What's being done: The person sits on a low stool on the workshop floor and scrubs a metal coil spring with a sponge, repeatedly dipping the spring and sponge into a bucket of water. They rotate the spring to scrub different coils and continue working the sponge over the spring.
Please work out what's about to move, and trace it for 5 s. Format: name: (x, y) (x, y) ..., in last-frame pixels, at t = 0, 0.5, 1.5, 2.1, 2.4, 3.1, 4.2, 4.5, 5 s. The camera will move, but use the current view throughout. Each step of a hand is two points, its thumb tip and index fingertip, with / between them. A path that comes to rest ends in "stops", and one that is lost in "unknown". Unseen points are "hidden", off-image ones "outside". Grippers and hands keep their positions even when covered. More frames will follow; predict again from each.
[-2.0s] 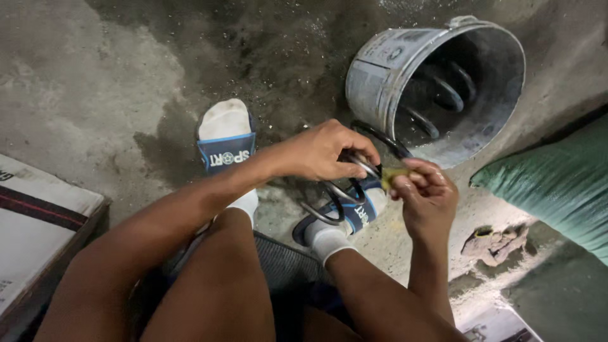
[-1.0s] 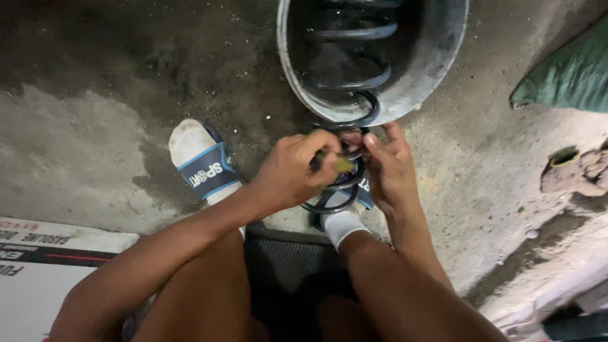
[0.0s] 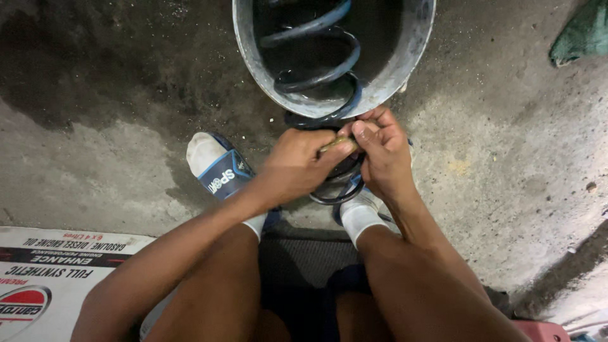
small yellow sponge: (338, 144) (339, 137) (339, 137) (353, 147) (369, 141) hidden (354, 131) stops
left hand: (344, 149)/(330, 156) (347, 140)/(324, 154) (346, 142)/(335, 150) (349, 139)/(354, 153) (339, 142)/(336, 160) (341, 160)/(341, 157) (328, 162)/(311, 166) (338, 158)/(314, 162) (339, 156)/(318, 157)
right hand: (359, 125)/(361, 117) (360, 123)/(364, 116) (373, 117)/(359, 112) (353, 156)/(363, 128) (366, 149)/(372, 132) (397, 148)/(383, 142) (357, 146)/(356, 134) (361, 132)/(361, 128) (359, 134)/(361, 135)

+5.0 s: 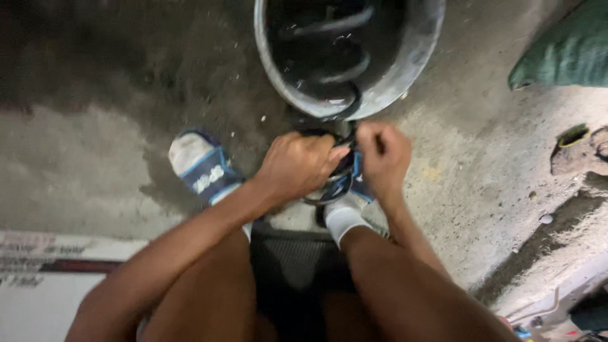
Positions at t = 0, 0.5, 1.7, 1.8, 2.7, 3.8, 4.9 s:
small yellow sponge: (357, 129) (355, 127) (354, 123) hidden hidden hidden (342, 130)
right hand: (361, 137)/(362, 138) (360, 125)/(360, 133) (365, 121)/(364, 121) (361, 122)/(359, 120) (360, 128)/(356, 131) (360, 116)/(361, 109) (353, 125)/(355, 130)

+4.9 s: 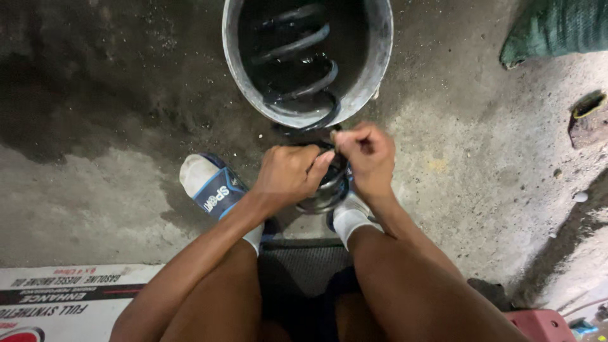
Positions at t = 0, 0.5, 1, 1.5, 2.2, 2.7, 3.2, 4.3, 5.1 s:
black and blue metal coil spring: (304, 112) (303, 106) (303, 111) (303, 110) (312, 117) (310, 111) (305, 101) (296, 107) (289, 108)
small yellow sponge: (334, 136) (337, 132) (339, 142) (342, 151) (364, 117) hidden hidden (281, 143) (291, 143)
left hand: (331, 156)/(311, 165) (332, 155)/(312, 164) (332, 154)/(312, 165) (331, 156)/(314, 162) (328, 160)/(309, 168) (300, 140)/(283, 165) (274, 113)/(285, 142) (265, 100)/(272, 134) (266, 119)/(278, 137)
right hand: (344, 129)/(347, 134) (342, 128)/(342, 132) (350, 136)/(351, 141) (346, 131)/(351, 137) (370, 117)/(379, 122) (367, 49)/(373, 58) (349, 78)/(341, 71) (288, 144)/(275, 136) (310, 139)/(276, 131)

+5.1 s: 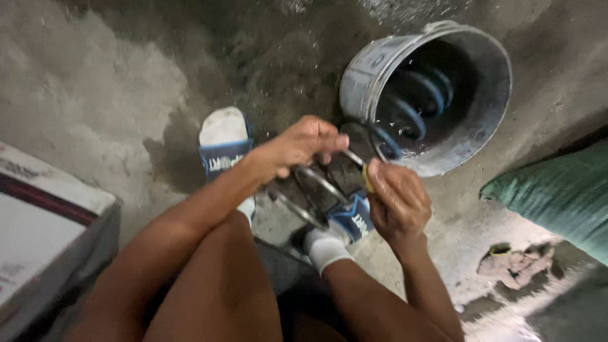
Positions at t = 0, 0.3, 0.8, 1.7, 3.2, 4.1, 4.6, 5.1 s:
black and blue metal coil spring: (369, 144) (375, 148) (371, 150) (372, 149) (362, 128) (391, 121) (402, 112) (413, 103)
left hand: (346, 141)/(337, 157) (349, 138)/(348, 159) (352, 137)/(330, 162) (353, 139)/(324, 158) (346, 142)/(333, 135) (330, 121)/(323, 108) unknown
right hand: (378, 181)/(371, 163) (364, 172)/(361, 152) (371, 183)/(370, 168) (378, 185)/(380, 163) (481, 282)/(488, 265) (378, 121)/(382, 115) unknown

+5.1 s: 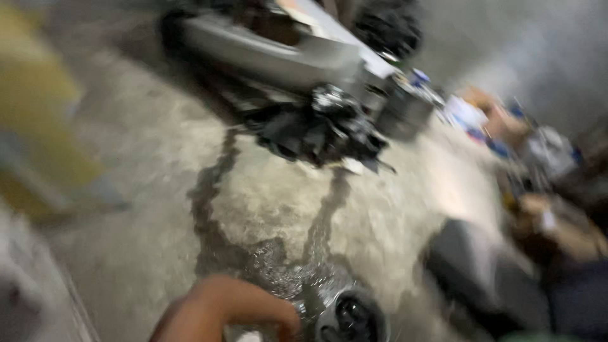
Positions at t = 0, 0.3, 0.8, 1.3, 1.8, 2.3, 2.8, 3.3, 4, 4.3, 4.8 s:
black and blue metal coil spring: (348, 328) (326, 336) (333, 338) outside (327, 341) stops
left hand: (307, 316)/(303, 313) (312, 324)/(308, 315) outside/(322, 337) outside outside (316, 339)/outside (318, 336)/outside (320, 333)/outside (321, 330)/outside stops

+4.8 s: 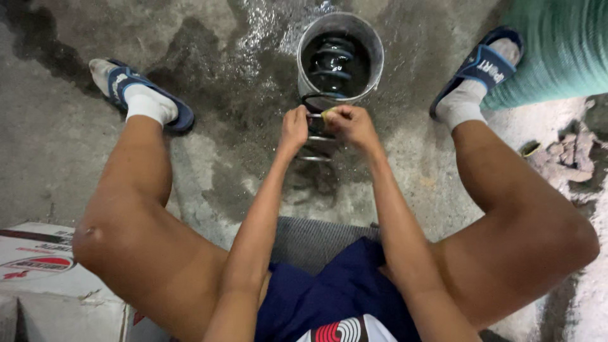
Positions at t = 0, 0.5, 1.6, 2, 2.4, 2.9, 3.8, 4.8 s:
left hand: (306, 97)/(311, 110) (303, 88)/(307, 104) (306, 93)/(311, 112) (308, 93)/(315, 111) (307, 87)/(316, 109) (325, 89)/(322, 93) (321, 75)/(325, 94) (323, 85)/(327, 101)
right hand: (314, 107)/(315, 111) (313, 105)/(313, 104) (359, 57)/(360, 58) (348, 58)/(354, 62) (342, 73)/(346, 71) (325, 85)/(327, 82) (326, 85)/(326, 78) (331, 85)/(332, 82)

